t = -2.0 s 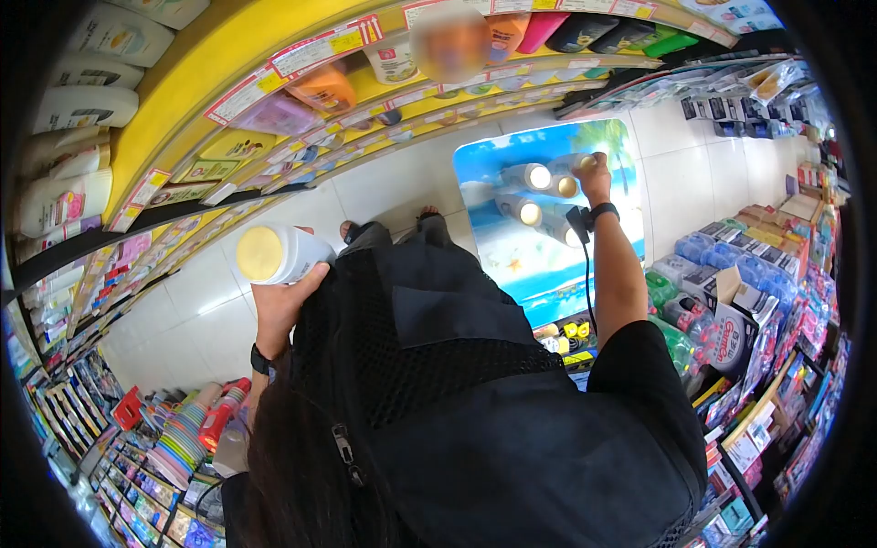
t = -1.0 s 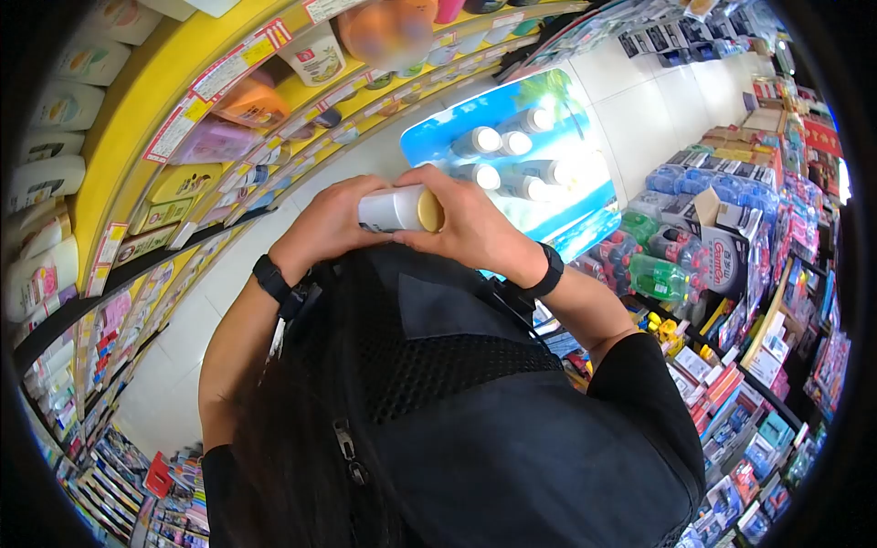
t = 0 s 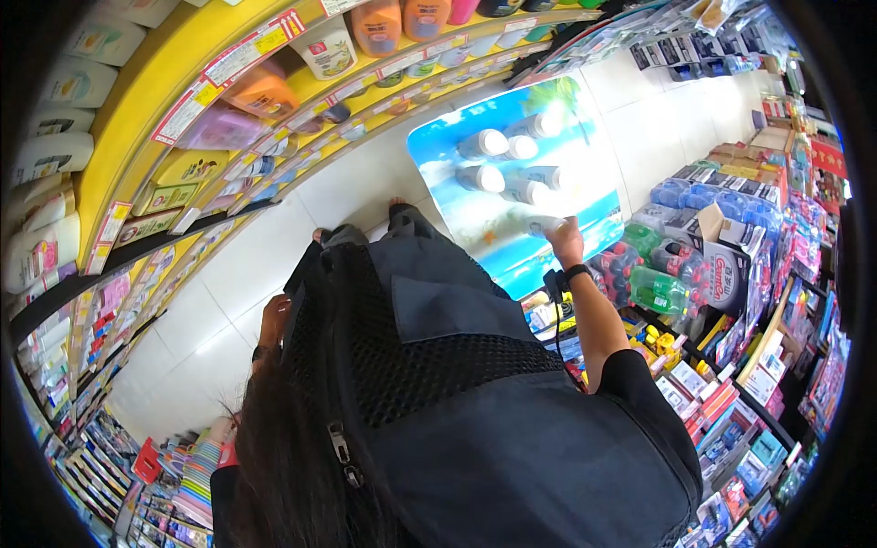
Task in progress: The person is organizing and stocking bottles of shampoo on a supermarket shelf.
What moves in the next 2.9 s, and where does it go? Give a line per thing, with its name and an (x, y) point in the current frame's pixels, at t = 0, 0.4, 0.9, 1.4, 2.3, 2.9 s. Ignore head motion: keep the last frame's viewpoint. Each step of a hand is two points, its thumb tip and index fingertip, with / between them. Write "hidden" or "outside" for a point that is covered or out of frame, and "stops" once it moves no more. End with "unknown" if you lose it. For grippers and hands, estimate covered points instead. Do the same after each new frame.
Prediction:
white shampoo bottle with gold cap: (548, 227) (534, 211) (535, 235) (535, 235) hidden hidden
left hand: (290, 301)/(287, 292) (296, 292)/(292, 282) (280, 267)/(274, 259) (102, 205)/(93, 199) (110, 149)/(101, 137) (115, 150)/(103, 135)
right hand: (544, 231)/(563, 219) (541, 231)/(560, 216) (567, 218)/(587, 215) (402, 102)/(386, 65) (146, 70)/(146, 66) (146, 69)/(147, 66)

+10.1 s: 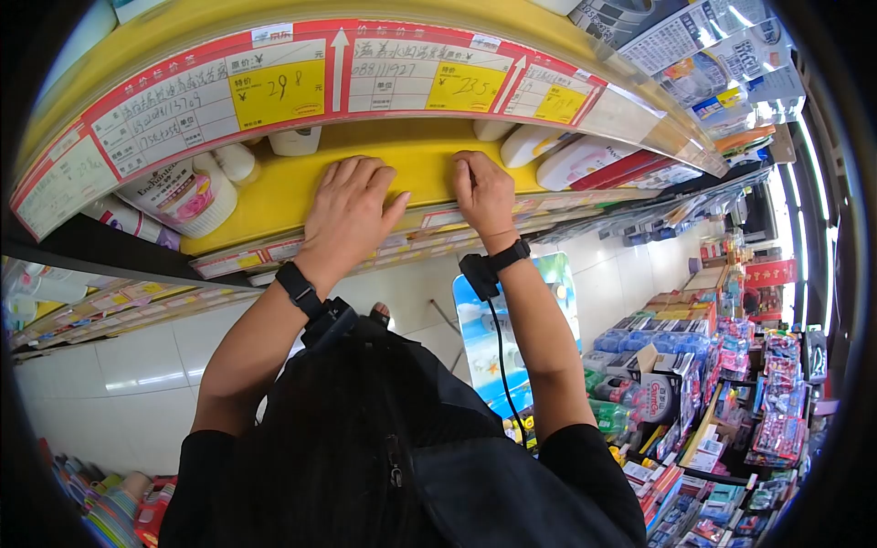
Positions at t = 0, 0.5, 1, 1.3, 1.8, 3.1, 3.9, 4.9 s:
large white Pantene bottle with pink label: (578, 160) (578, 160) (578, 160) (584, 158) (610, 169) (365, 301) (364, 297) (373, 335)
white Pantene bottle with yellow and blue label: (530, 144) (530, 144) (530, 144) (530, 144) (530, 144) (544, 138) (606, 164) (526, 267)
left hand: (400, 197)/(390, 174) (400, 198)/(391, 174) (401, 198)/(391, 173) (400, 193)/(390, 171) (384, 186)/(376, 165) (432, 336)/(419, 317) (428, 330)/(416, 307) (444, 354)/(424, 333)

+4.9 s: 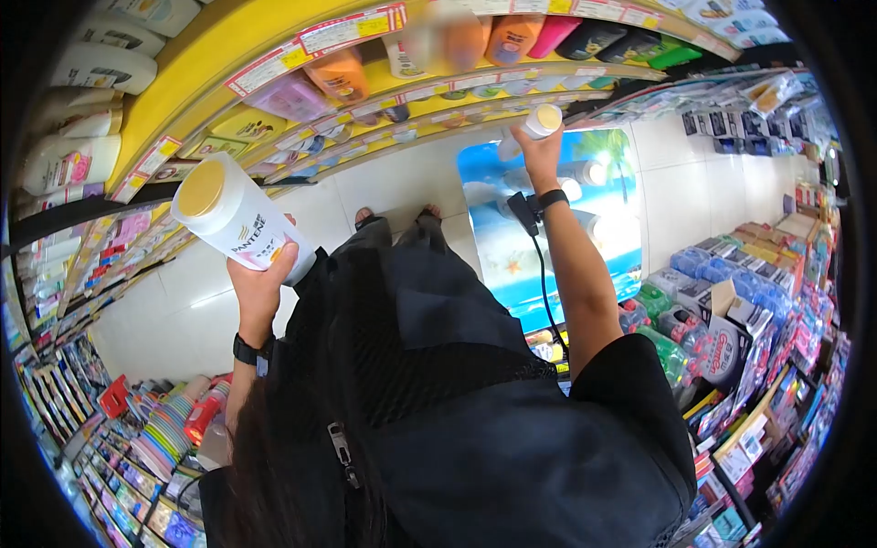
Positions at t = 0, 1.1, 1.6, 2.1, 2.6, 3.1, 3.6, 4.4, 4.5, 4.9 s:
large white Pantene bottle with pink label: (244, 223) (258, 211) (265, 199) (261, 185) (233, 220) (227, 224) (249, 212) (259, 221) (257, 225) (252, 243)
white Pantene bottle with yellow and blue label: (532, 132) (507, 159) stops
white Pantene bottle with green label: outside outside outside outside outside outside outside (561, 141) (557, 144) (551, 151)
left hand: (292, 246)/(276, 218) (306, 235)/(292, 212) (306, 224)/(296, 203) (284, 226)/(269, 200) (252, 253)/(239, 233) (253, 252)/(246, 235) (281, 242)/(273, 225) (299, 248)/(287, 235) (297, 251)/(285, 239) (291, 264)/(280, 251)
right hand: (510, 128)/(542, 115) (496, 155)/(534, 139) (502, 168)/(523, 139) outside unknown

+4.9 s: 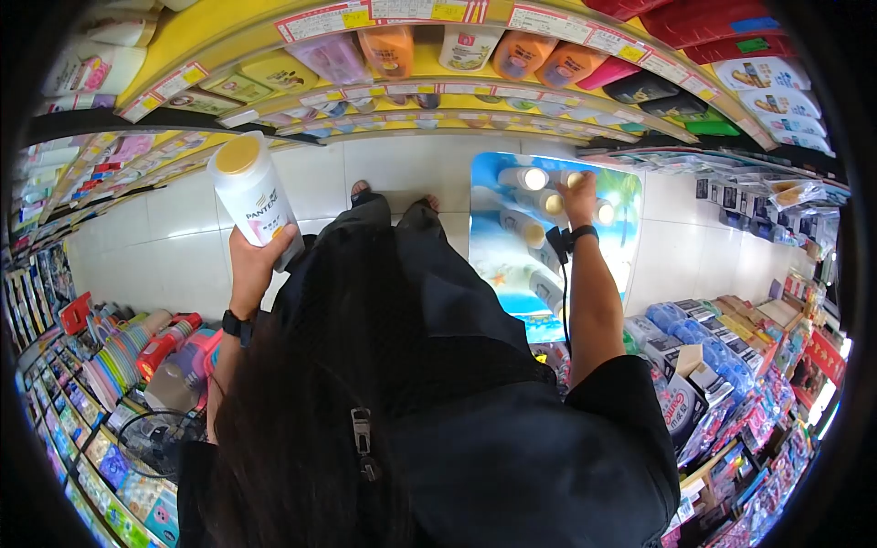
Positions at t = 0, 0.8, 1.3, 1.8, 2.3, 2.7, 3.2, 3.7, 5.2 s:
large white Pantene bottle with pink label: (254, 196) (271, 150) (135, 112) (134, 49) (142, 12) (121, 27) (120, 32) (116, 48) (116, 48)
left hand: (289, 228)/(281, 211) (304, 199)/(287, 164) (179, 137)/(171, 109) (149, 110)/(154, 47) (145, 71)/(138, 18) (116, 103)/(110, 79) (143, 110)/(128, 93) (151, 104)/(135, 87) (239, 246)/(232, 234)
right hand: (557, 182)/(581, 171) (582, 171)/(602, 159) (544, 162)/(549, 139) (211, 110)/(209, 35) (158, 78)/(168, 24) (118, 67)/(143, 7) (120, 75)/(140, 22) (198, 31)/outside (527, 188)/(529, 166)

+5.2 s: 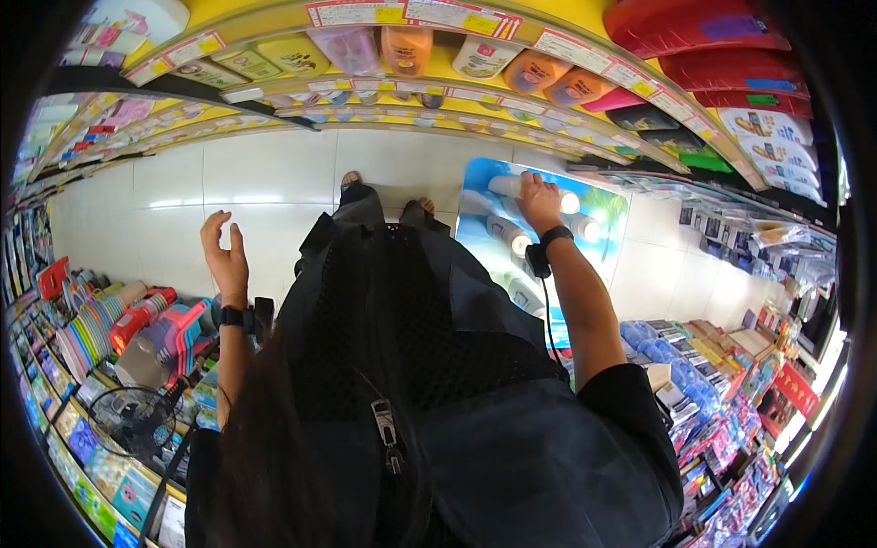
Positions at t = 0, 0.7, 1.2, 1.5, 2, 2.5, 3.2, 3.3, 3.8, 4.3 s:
white Pantene bottle with yellow and blue label: (511, 186) (410, 150) outside outside hidden outside outside outside hidden hidden
left hand: (231, 226)/(226, 214) (344, 164)/(348, 101) (258, 31)/outside outside unknown
right hand: (519, 199)/(524, 178) (455, 198)/(466, 118) unknown

